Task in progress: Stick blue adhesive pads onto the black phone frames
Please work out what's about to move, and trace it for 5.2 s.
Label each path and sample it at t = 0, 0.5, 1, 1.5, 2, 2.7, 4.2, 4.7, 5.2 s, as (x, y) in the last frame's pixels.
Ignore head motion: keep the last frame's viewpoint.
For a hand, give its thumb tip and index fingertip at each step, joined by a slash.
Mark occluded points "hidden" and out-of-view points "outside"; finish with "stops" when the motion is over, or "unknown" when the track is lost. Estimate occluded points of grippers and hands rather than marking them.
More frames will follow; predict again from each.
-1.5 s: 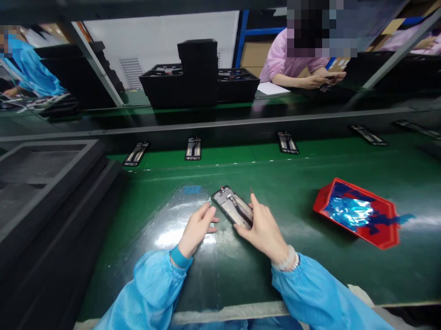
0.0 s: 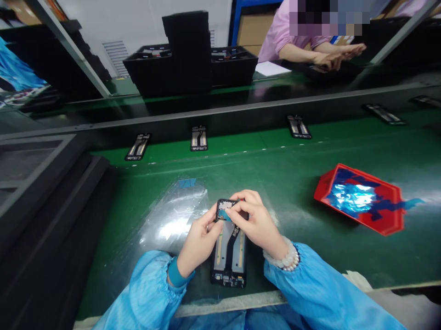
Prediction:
black phone frame: (230, 243) (231, 244) (231, 243) (230, 246) (233, 245) (229, 245) (230, 246) (223, 237) (234, 246)
blue adhesive pad: (224, 214) (224, 215) (224, 216) (221, 219) (220, 220) (222, 220) (223, 217) (370, 183) hidden
left hand: (225, 221)/(225, 202) (226, 221)/(227, 203) (228, 221)/(228, 205) (223, 218)/(224, 211) (222, 220)/(221, 212) (213, 222)/(218, 210) (221, 230)/(216, 201) (215, 218)/(215, 197) (222, 221)/(222, 202)
right hand: (229, 209)/(233, 220) (230, 209)/(234, 220) (229, 210)/(233, 220) (228, 215)/(231, 223) (229, 217)/(231, 224) (223, 222)/(230, 204) (226, 216)/(222, 219) (387, 179)/(388, 190) (229, 224)/(216, 217)

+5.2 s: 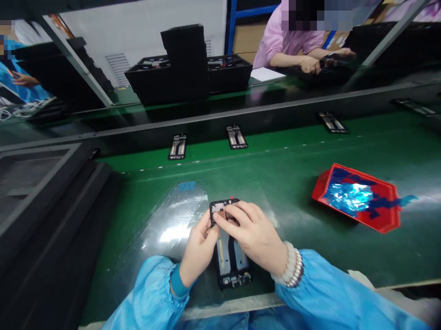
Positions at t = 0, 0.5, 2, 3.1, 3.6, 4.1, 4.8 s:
black phone frame: (230, 244) (224, 240) (243, 133) stops
black phone frame: (236, 137) (236, 137) (237, 204) (245, 205) (245, 205) (245, 205) (226, 245)
blue adhesive pad: hidden hidden hidden hidden (214, 212) (225, 216) (228, 217)
left hand: (221, 222)/(221, 204) (220, 219)/(219, 202) (196, 194)/(186, 178) (207, 204)/(213, 194) (211, 206)/(216, 204) unknown
right hand: (228, 226)/(215, 219) (237, 224)/(224, 215) (246, 217)/(251, 192) (211, 196)/(211, 203) (217, 214)/(219, 221) (232, 218)/(232, 220) (237, 214)/(237, 221)

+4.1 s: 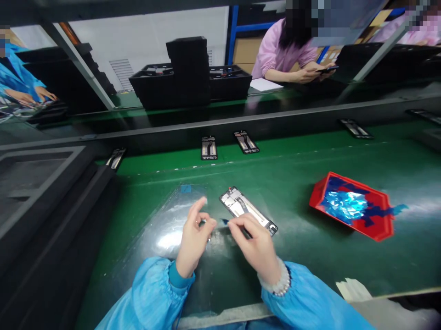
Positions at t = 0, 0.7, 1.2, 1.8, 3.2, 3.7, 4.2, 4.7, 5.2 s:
black phone frame: (249, 212) (227, 251) (229, 250) (229, 251) (231, 250) (230, 249) (228, 252) (224, 252) (229, 254)
blue adhesive pad: (225, 222) (229, 222) (225, 224) (224, 225) stops
right hand: (232, 223)/(232, 225) (237, 220)/(238, 226) (231, 220)/(235, 230) (231, 221)/(235, 231) (229, 226)/(237, 226) (228, 227)/(226, 204) (231, 227)/(226, 214) (232, 228)/(225, 217) (225, 230)/(222, 228)

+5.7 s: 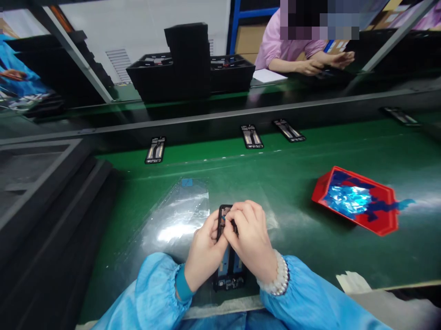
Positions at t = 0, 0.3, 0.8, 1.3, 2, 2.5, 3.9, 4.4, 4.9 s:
black phone frame: (230, 247) (227, 242) (231, 248) (224, 249) (219, 232) (219, 151) (245, 130) stops
black phone frame: (252, 137) (252, 137) (252, 137) (252, 137) (252, 137) (252, 137) (226, 204) (241, 208) (241, 208)
blue adhesive pad: (224, 221) (285, 205) hidden hidden hidden hidden hidden hidden hidden
blue adhesive pad: hidden hidden hidden hidden hidden hidden hidden (189, 184) (210, 204)
left hand: (229, 231)/(228, 210) (226, 225)/(220, 208) (227, 223)/(225, 209) (225, 223)/(227, 210) (216, 214)/(214, 202) (186, 194)/(179, 183) (190, 189)/(187, 181) (190, 192)/(189, 184) (208, 201)/(216, 209)
right hand: (230, 219)/(227, 221) (297, 204)/(295, 206) (274, 209)/(268, 204) (233, 224)/(221, 217) (237, 241)/(230, 233) (225, 161)/(225, 160) (222, 203)/(220, 193) (192, 182)/(193, 184) (221, 211)/(212, 209)

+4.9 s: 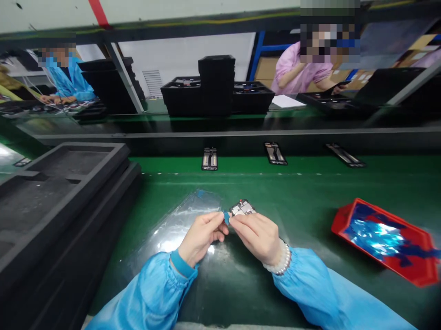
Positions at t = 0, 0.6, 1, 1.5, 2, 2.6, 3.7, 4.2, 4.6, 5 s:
black phone frame: (254, 222) (254, 222) (254, 222) (256, 227) (243, 257) (242, 258) (245, 258) (248, 260) (249, 260) (251, 259)
blue adhesive pad: (227, 217) (229, 223) (229, 226) (235, 229) (241, 232) (237, 233) (236, 233) (234, 236) stops
left hand: (227, 213)/(231, 223) (226, 217)/(231, 218) (227, 219)/(231, 222) (227, 218)/(228, 220) (240, 235)/(235, 215) (241, 240)/(236, 218) (241, 236)/(240, 221) (235, 235)/(237, 226) (236, 236)/(236, 227) (236, 238)/(235, 229)
right hand: (237, 226)/(229, 222) (232, 226)/(231, 233) (233, 228)/(236, 239) (251, 240)/(268, 212) (250, 230)/(250, 238) (242, 231)/(244, 240) (243, 231)/(244, 241) (243, 235)/(245, 243) (242, 235)/(243, 242) (243, 235)/(255, 232)

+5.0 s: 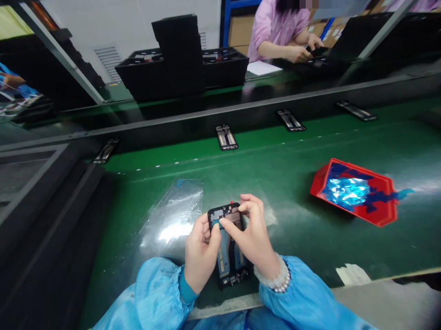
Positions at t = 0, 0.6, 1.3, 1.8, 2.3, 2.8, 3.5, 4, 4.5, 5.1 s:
black phone frame: (229, 245) (226, 248) (221, 248) (226, 245) (225, 248) (225, 245) (224, 242) (223, 245) (230, 172) (235, 130)
black phone frame: (226, 138) (226, 138) (226, 138) (226, 138) (226, 138) (226, 138) (226, 138) (226, 138) (226, 138) (235, 123)
blue adhesive pad: (216, 223) (220, 223) (219, 225) (219, 219) (232, 216) (246, 213) hidden hidden hidden hidden
left hand: (218, 224)/(217, 214) (214, 223)/(219, 212) (211, 221)/(214, 206) (219, 229)/(215, 201) (218, 231)/(211, 203) (215, 226)/(212, 202) (211, 216)/(209, 200) (208, 218)/(205, 202) (201, 207)/(196, 193) (167, 194)/(166, 185)
right hand: (225, 219)/(236, 213) (229, 225)/(223, 214) (220, 221)/(221, 214) (225, 212)/(225, 205) (217, 223)/(217, 222) (257, 213)/(253, 214) (234, 219)/(238, 203) (223, 225)/(226, 201) unknown

